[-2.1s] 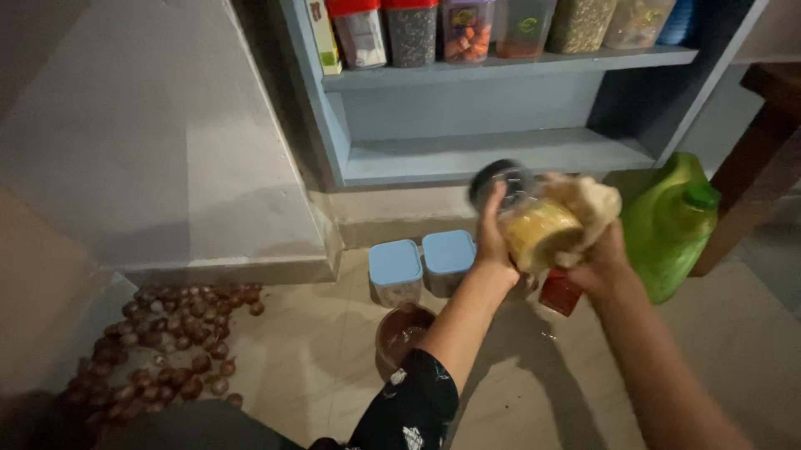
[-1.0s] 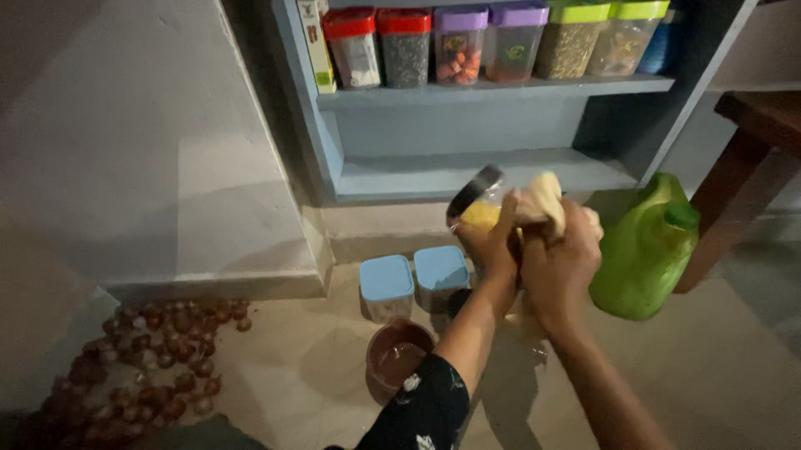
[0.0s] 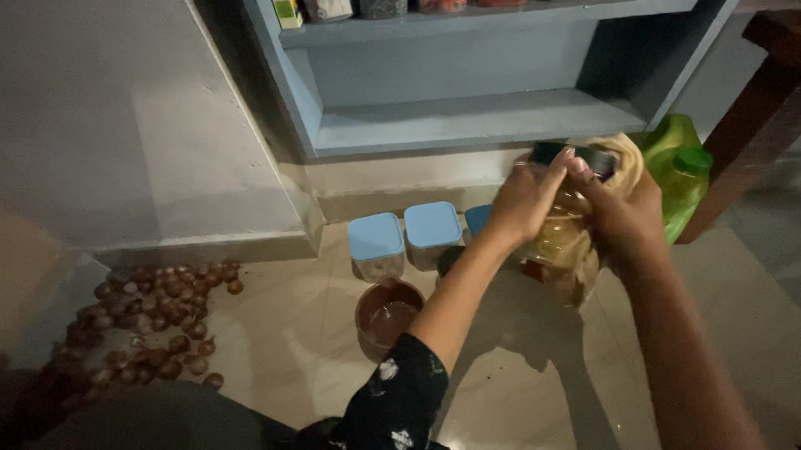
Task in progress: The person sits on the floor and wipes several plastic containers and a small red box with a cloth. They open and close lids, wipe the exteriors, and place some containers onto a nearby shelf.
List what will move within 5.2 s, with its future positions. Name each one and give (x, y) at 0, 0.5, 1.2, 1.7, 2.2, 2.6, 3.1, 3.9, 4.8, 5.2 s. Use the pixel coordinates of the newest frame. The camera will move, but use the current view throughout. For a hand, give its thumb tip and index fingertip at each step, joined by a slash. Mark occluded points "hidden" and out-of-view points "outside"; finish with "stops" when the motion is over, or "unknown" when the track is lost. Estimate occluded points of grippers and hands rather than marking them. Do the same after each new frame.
black-lidded clear jar with yellow contents: (561, 206) (524, 207) (522, 228) (512, 210) (518, 203) (569, 248) (566, 249) (531, 225) (543, 309) (545, 300)
beige cloth: (595, 219) (562, 246) (571, 267) (552, 259) (576, 195) (620, 244) (643, 248) (567, 286) (609, 307) (609, 300)
left hand: (564, 162)/(538, 180) (533, 190)/(514, 177) (527, 202)/(508, 198) (541, 211)/(515, 192) (540, 198)/(503, 175) (590, 213)/(558, 188) (583, 234)/(541, 213) (558, 235)/(526, 209) (563, 325)/(518, 276) (636, 335)/(597, 257)
right hand: (580, 171)/(595, 165) (582, 178)/(551, 170) (565, 222)/(545, 234) (562, 227)/(540, 229) (553, 215)/(552, 218) (605, 216)/(584, 213) (619, 216)/(617, 225) (578, 249)/(559, 260) (588, 312)/(613, 326) (590, 313)/(613, 302)

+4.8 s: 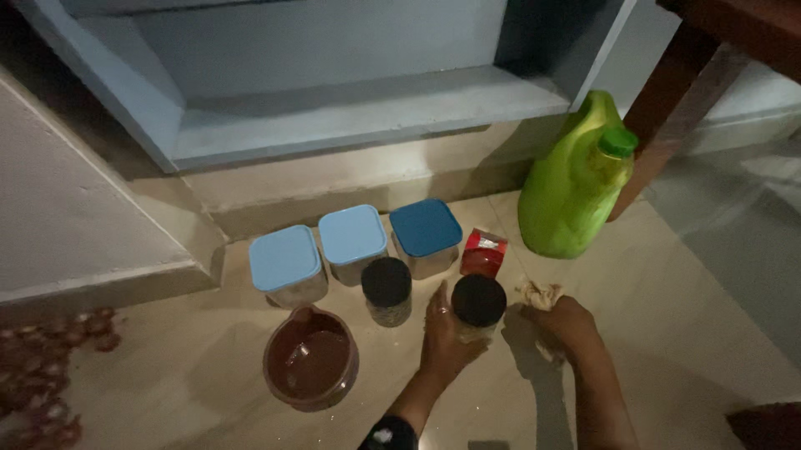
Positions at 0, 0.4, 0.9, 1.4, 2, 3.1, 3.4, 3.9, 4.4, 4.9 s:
beige cloth: (542, 306) (541, 328) (785, 409) outside outside (712, 336) (623, 350) (603, 399) (603, 399) hidden
grey-white cloth with dark stripes: hidden hidden hidden outside outside outside (638, 273) (513, 205) (340, 125) (363, 182)
left hand: (496, 333)/(446, 282) (572, 354)/(524, 264) (747, 273)/(729, 273) outside outside (689, 258)/(677, 271) (625, 302)/(615, 295) (495, 268)/(489, 262) (331, 90)/(321, 87) (357, 158)/(342, 166)
right hand: (521, 310)/(547, 320) (522, 333)/(546, 311) outside outside outside outside (622, 258)/(646, 248) (572, 162)/(567, 192) (359, 110)/(372, 109) (368, 157)/(380, 174)

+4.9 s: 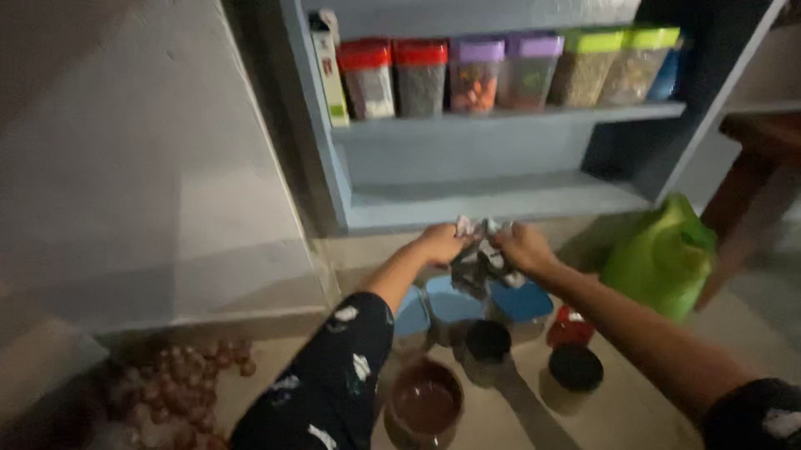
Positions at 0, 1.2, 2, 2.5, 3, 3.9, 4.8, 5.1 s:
grey-white cloth with dark stripes: (481, 255) (398, 208) (568, 189) (427, 261) (395, 319) (382, 303) (384, 330) (381, 298)
light-blue-lidded container of round beige chunks: (409, 320) (409, 320) (409, 320) (409, 320) (387, 312) (370, 294) (390, 356) (396, 347)
brown bowl with spout: (423, 401) (423, 401) (423, 401) (423, 401) (423, 401) (358, 392) (320, 386) (320, 386)
left hand: (479, 237)/(460, 242) (372, 157)/(374, 156) (400, 209)/(394, 204) (371, 326)/(371, 277) (401, 335)/(376, 293) (373, 324)/(337, 277) (388, 372)/(376, 323) (387, 372)/(371, 315)
right hand: (490, 237)/(495, 250) (386, 217)/(392, 221) (542, 230)/(553, 229) (421, 239)/(439, 256) (397, 314)/(405, 294) (377, 370)/(390, 377) (387, 330)/(391, 305) (379, 305)/(398, 299)

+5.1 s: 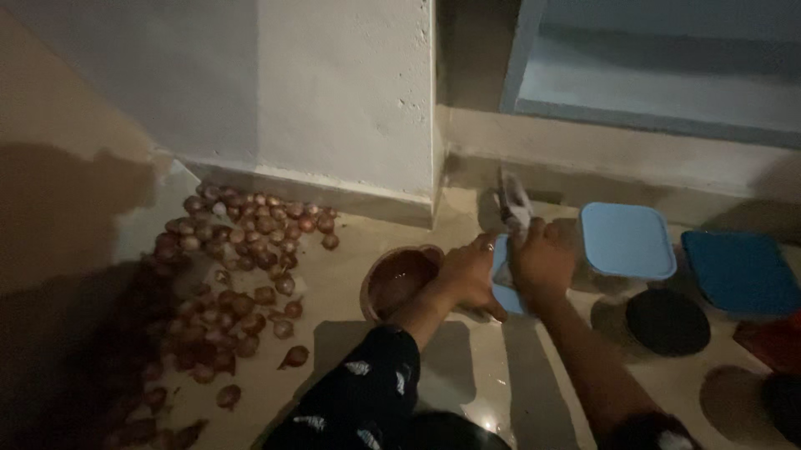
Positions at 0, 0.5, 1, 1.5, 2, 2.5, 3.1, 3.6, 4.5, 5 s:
grey-white cloth with dark stripes: (514, 219) (500, 235) (520, 248) (599, 286) (568, 278) (682, 180) (750, 262) outside outside outside
light-blue-lidded container of round beige chunks: (513, 285) (529, 289) (534, 272) (515, 263) (528, 273) (600, 247) (763, 216) outside outside outside
left hand: (497, 317)/(492, 237) (499, 322)/(488, 263) (510, 317)/(502, 243) (516, 299)/(488, 220) (508, 315)/(502, 214) (599, 194)/(522, 116) outside/(620, 99) outside/(580, 56) outside (741, 18)/(611, 121)
right hand: (511, 230)/(536, 225) (508, 237)/(529, 221) (530, 289)/(529, 259) (505, 254)/(514, 218) (527, 207)/(541, 227) (769, 90)/(729, 110) outside/(752, 82) outside outside outside

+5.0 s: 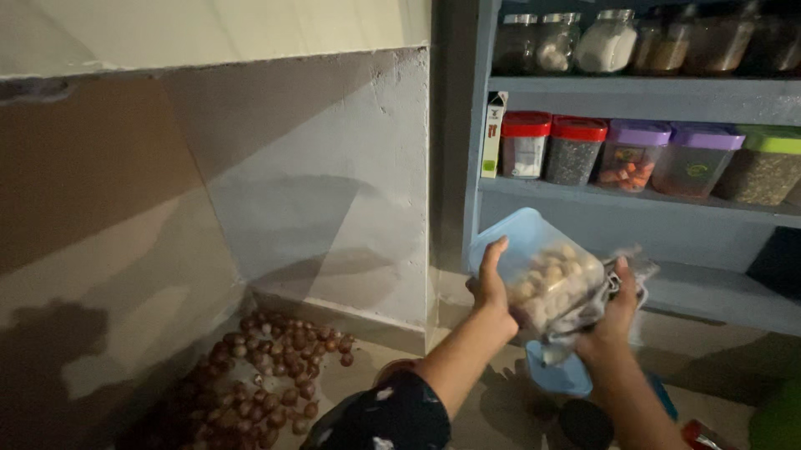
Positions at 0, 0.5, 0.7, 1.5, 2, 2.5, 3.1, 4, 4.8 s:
grey-white cloth with dark stripes: (603, 300) (617, 265) (636, 274) (596, 238) (509, 264) (578, 266) (617, 264) (544, 331) (594, 285)
light-blue-lidded container of round beige chunks: (538, 273) (532, 252) (557, 264) (547, 289) (518, 238) (524, 259) (546, 292) (522, 258) (521, 286)
left hand: (503, 245)/(494, 273) (502, 243)/(491, 261) (506, 245)/(553, 240) (564, 293)/(490, 246) (470, 215)/(479, 232) (543, 247)/(486, 236) (514, 251)/(529, 252) (517, 250)/(477, 232) (532, 299)/(494, 267)
right hand: (619, 266)/(572, 265) (610, 237)/(560, 235) (652, 236)/(620, 245) (605, 226)/(622, 204) (510, 300)/(490, 251) (565, 248)/(566, 249) (602, 233)/(575, 233) (609, 281)/(540, 262) (564, 287)/(593, 277)

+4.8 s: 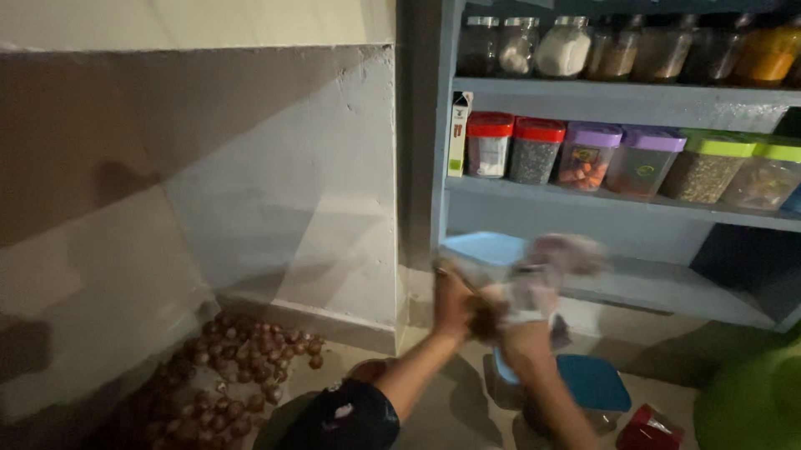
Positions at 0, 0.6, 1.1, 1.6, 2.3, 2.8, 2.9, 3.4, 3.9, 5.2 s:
grey-white cloth with dark stripes: (553, 273) (509, 268) (615, 306) (513, 273) (544, 363) (543, 322) (536, 350) (552, 346) (551, 302) (600, 372)
light-blue-lidded container of round beige chunks: (486, 275) (505, 323) (529, 301) (474, 267) (509, 269) (483, 288) (488, 296) (501, 274) (499, 239) (471, 221)
left hand: (496, 287)/(460, 257) (523, 357)/(502, 272) (526, 345)/(496, 230) (495, 258)/(414, 239) (461, 244)/(497, 262) (492, 276)/(436, 250) (496, 282)/(449, 253) (507, 293)/(481, 232) (503, 248)/(486, 211) (527, 317)/(564, 306)
right hand: (525, 275)/(552, 265) (489, 274)/(508, 260) (577, 255)/(571, 259) (490, 282)/(508, 257) (574, 287)/(536, 282) (515, 323)/(524, 310) (543, 309)/(525, 311) (537, 312)/(536, 319) (529, 280)/(534, 274) (565, 362)/(560, 352)

